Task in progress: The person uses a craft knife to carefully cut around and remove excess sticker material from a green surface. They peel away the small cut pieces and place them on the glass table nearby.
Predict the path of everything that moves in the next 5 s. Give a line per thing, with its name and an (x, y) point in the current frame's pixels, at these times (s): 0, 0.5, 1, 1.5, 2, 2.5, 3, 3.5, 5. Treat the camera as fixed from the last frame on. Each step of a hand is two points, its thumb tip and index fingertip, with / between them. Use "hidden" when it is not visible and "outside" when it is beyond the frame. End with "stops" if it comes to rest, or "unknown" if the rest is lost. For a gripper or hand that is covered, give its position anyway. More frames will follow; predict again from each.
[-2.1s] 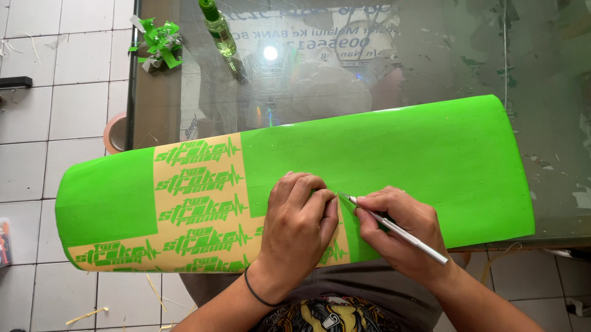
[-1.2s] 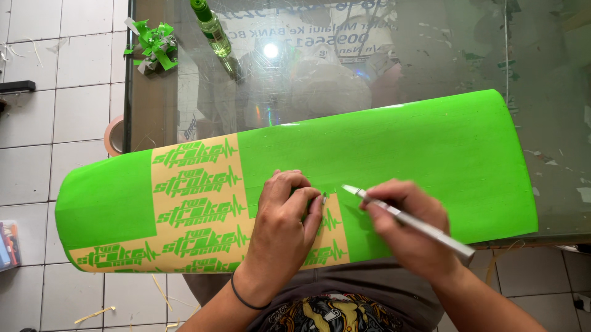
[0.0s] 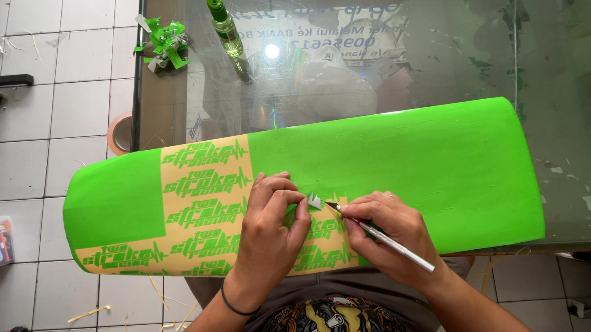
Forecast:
silver craft knife: (380, 236) (389, 234) (377, 233) (373, 236) (369, 236) (359, 235) (430, 200) (348, 238) (331, 233)
long green vinyl strip: (314, 202) (306, 203) (308, 198) (299, 196) (289, 198) (277, 198) (262, 201) (258, 200) (234, 202)
left hand: (304, 200)/(303, 203) (294, 201)/(292, 203) (297, 199)/(296, 197) (280, 196)/(280, 194) (266, 199)/(266, 201) (249, 197)/(251, 199) (238, 199)/(243, 201) (240, 199)/(247, 200) (207, 198)/(211, 196)
right hand: (346, 220)/(342, 215) (352, 220)/(348, 213) (344, 217)/(342, 207) (340, 219)/(339, 213) (337, 221)/(334, 214) (326, 224)/(322, 215) (378, 191)/(383, 176) (314, 223)/(314, 218) (297, 225)/(295, 216)

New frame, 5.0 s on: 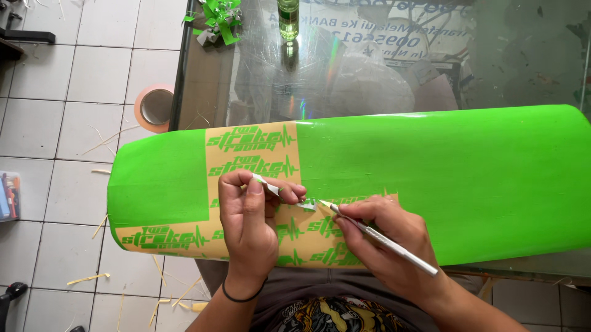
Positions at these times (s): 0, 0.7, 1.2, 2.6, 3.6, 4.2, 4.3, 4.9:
silver craft knife: (379, 237) (373, 235) (363, 237) (350, 207) (463, 214) (451, 249) (451, 251) (457, 243)
large green sticker sheet: (349, 189) (346, 191) (347, 190) (367, 182) (354, 198) (344, 194) stops
long green vinyl strip: (280, 192) (268, 186) (262, 177) outside hidden hidden hidden hidden
left hand: (253, 185)/(257, 183) (231, 180)/(239, 179) (215, 175)/(226, 171) outside (337, 214)/(321, 161) (386, 234)/(392, 204) (387, 232)/(389, 199) (391, 203)/(384, 202)
right hand: (341, 224)/(341, 215) (340, 222)/(337, 215) (337, 227)/(331, 215) (347, 210)/(336, 200) (427, 202)/(428, 182) (415, 226)/(423, 227) (415, 225)/(423, 227) (421, 222)/(426, 218)

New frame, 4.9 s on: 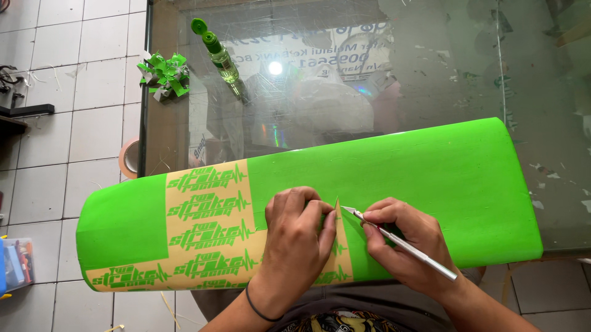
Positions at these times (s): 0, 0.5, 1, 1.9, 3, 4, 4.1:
silver craft knife: (399, 242) (388, 239) (440, 227) (364, 202) (389, 235) (375, 244) (375, 244)
large green sticker sheet: (309, 210) (308, 210) (310, 212) (327, 194) (305, 207) stops
small green vinyl scrap: (336, 205) (323, 205) (309, 214) (143, 53) hidden hidden hidden
lacy green vinyl offcut: hidden hidden hidden hidden (320, 206) (303, 212) (302, 213)
left hand: (335, 214)/(329, 214) (318, 215)/(314, 214) (303, 222)/(300, 221) (180, 87)/(171, 79) (312, 205)/(309, 211) (302, 223)/(293, 216) (299, 224)/(292, 215)
right hand: (366, 228)/(367, 223) (359, 227)/(356, 218) (390, 208)/(390, 192) (354, 202)/(353, 192) (352, 219)/(346, 213) (343, 229)/(336, 225) (342, 229)/(336, 225)

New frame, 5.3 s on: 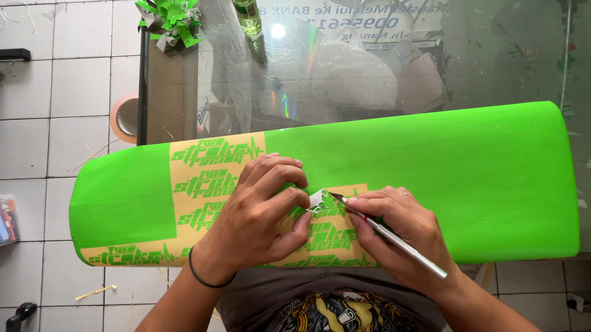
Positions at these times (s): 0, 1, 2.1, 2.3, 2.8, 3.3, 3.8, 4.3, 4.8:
silver craft knife: (388, 234) (435, 194) (385, 237) (377, 233) (370, 231) (374, 237) (422, 214) (354, 236) (352, 235)
lacy green vinyl offcut: (317, 200) (322, 203) (297, 204) (294, 204) (290, 206) (285, 207) (281, 208) stops
left hand: (310, 209)/(303, 207) (319, 223)/(310, 213) (294, 217)/(273, 217) (292, 214)/(271, 218) (287, 215)/(264, 221) (280, 212)/(258, 220) (272, 208)/(249, 218) (267, 203)/(243, 215) (268, 200)/(244, 211)
right hand: (352, 218)/(348, 209) (381, 189)/(379, 179) (346, 221)/(342, 214) (340, 220)/(335, 211) (333, 221)/(327, 209) (333, 227)/(328, 218) (365, 209)/(365, 192) (322, 221)/(320, 214) (319, 222)/(314, 214)

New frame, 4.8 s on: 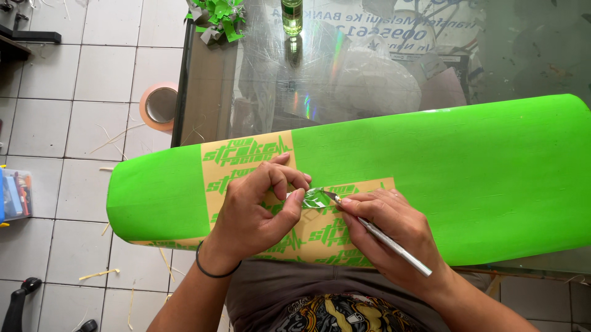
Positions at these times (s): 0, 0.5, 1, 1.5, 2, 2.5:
lacy green vinyl offcut: (312, 198) (306, 193) (302, 196) (301, 198) stops
left hand: (300, 192)/(279, 200) (288, 176)/(269, 186) (285, 179)/(265, 186) (281, 176)/(261, 185) stops
right hand: (346, 219)/(342, 210) (347, 222)/(347, 219) (341, 222)/(341, 217) stops

